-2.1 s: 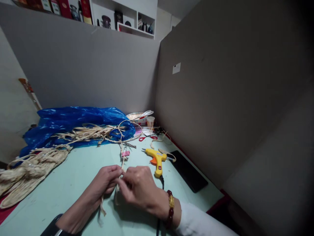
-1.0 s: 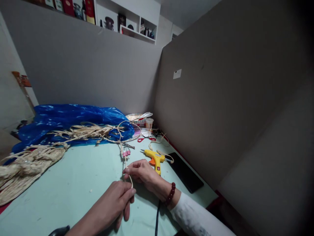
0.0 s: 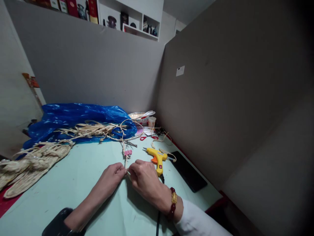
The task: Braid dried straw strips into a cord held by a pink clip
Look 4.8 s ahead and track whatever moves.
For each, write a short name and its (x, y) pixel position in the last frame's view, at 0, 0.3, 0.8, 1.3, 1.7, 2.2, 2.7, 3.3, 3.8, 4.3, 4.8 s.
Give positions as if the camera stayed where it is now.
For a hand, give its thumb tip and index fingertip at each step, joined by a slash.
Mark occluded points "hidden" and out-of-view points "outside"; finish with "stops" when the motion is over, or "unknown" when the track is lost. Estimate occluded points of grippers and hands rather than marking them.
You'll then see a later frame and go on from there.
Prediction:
left hand: (130, 168)/(121, 176) (129, 168)/(122, 177) (131, 167)/(128, 177) (128, 171)/(124, 181) (133, 179)/(134, 189) (134, 168)/(129, 177) (132, 172)/(126, 179) (129, 173)/(122, 181) (130, 169)/(126, 178) (128, 171)/(126, 181) (135, 186)/(130, 198)
right hand: (132, 172)/(132, 177) (127, 186)/(125, 181) (127, 168)/(125, 174) (132, 170)/(133, 180) (129, 172)/(134, 180) (127, 170)/(127, 178) (130, 175)/(128, 170) (129, 180)/(129, 182) (129, 168)/(131, 169) (129, 169)/(129, 179) (126, 174)/(126, 179)

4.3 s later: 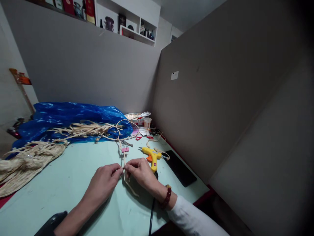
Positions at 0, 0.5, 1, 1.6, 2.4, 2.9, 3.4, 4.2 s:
left hand: (125, 168)/(122, 177) (131, 181)/(126, 193) (128, 167)/(125, 171) (128, 169)/(121, 175) (127, 167)/(119, 174) (127, 168)/(124, 175) (125, 172)/(124, 183) (123, 171)/(122, 180)
right hand: (125, 166)/(125, 175) (122, 171)/(123, 176) (123, 171)/(124, 179) (127, 173)/(127, 179) (124, 181)/(123, 184) (122, 168)/(123, 179) (124, 169)/(122, 178) (127, 170)/(124, 176)

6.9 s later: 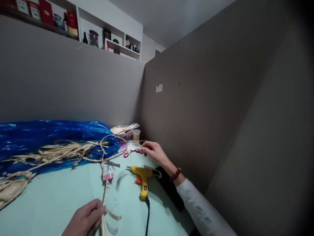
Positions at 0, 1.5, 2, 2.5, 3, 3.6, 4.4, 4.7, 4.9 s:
dried straw strip: (139, 145) (120, 195) (113, 208) (143, 230) (144, 231) (108, 208) outside hidden hidden
right hand: (143, 148)/(142, 151) (121, 195)/(114, 208) (115, 203)/(117, 213) (109, 205)/(115, 222) (109, 208)/(116, 219) (110, 205)/(108, 207) (110, 205)/(112, 214) (112, 207)/(114, 210) (111, 211)/(112, 214)

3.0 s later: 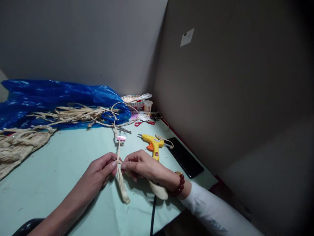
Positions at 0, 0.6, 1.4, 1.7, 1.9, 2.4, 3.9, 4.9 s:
dried straw strip: (156, 189) (121, 165) (131, 192) hidden hidden hidden hidden hidden
left hand: (122, 159)/(120, 167) (120, 164)/(118, 169) (123, 161)/(120, 165) (123, 166)/(119, 172) (123, 166)/(120, 171) (121, 165)/(119, 168) (118, 167)/(118, 169) (125, 178)/(125, 178)
right hand: (121, 165)/(129, 175) (122, 164)/(121, 165) (123, 163)/(125, 170) (124, 165)/(127, 168) (124, 168)/(125, 170) (119, 176)/(118, 179) (119, 168)/(122, 178) (118, 168)/(122, 178)

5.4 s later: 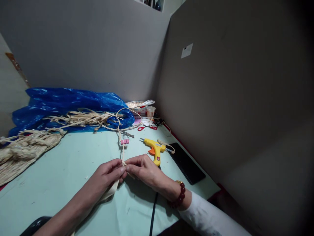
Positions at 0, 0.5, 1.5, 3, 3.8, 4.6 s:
dried straw strip: (112, 190) hidden hidden hidden (131, 211) (123, 195)
left hand: (130, 168)/(126, 173) (125, 167)/(125, 166) (125, 166)/(119, 174) (123, 176)/(128, 180) (129, 167)/(124, 173) (125, 170)/(119, 177)
right hand: (123, 169)/(123, 180) (128, 170)/(124, 180) (119, 188)/(119, 189) (121, 168)/(118, 170) (122, 171)/(120, 177) (125, 175)/(127, 181)

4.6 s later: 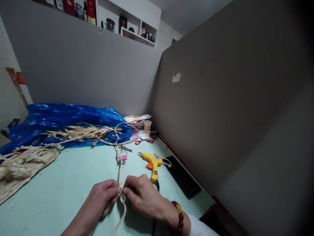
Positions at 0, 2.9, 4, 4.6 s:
braided straw cord: (120, 177) (109, 159) (117, 158) (116, 159)
dried straw strip: (123, 213) (98, 190) (110, 195) (107, 194)
left hand: (125, 186)/(118, 194) (103, 161)/(104, 164) (119, 163)/(120, 165) (119, 161)/(113, 168)
right hand: (124, 191)/(126, 197) (121, 147)/(125, 147) (121, 149)/(124, 150) (126, 156)/(125, 158)

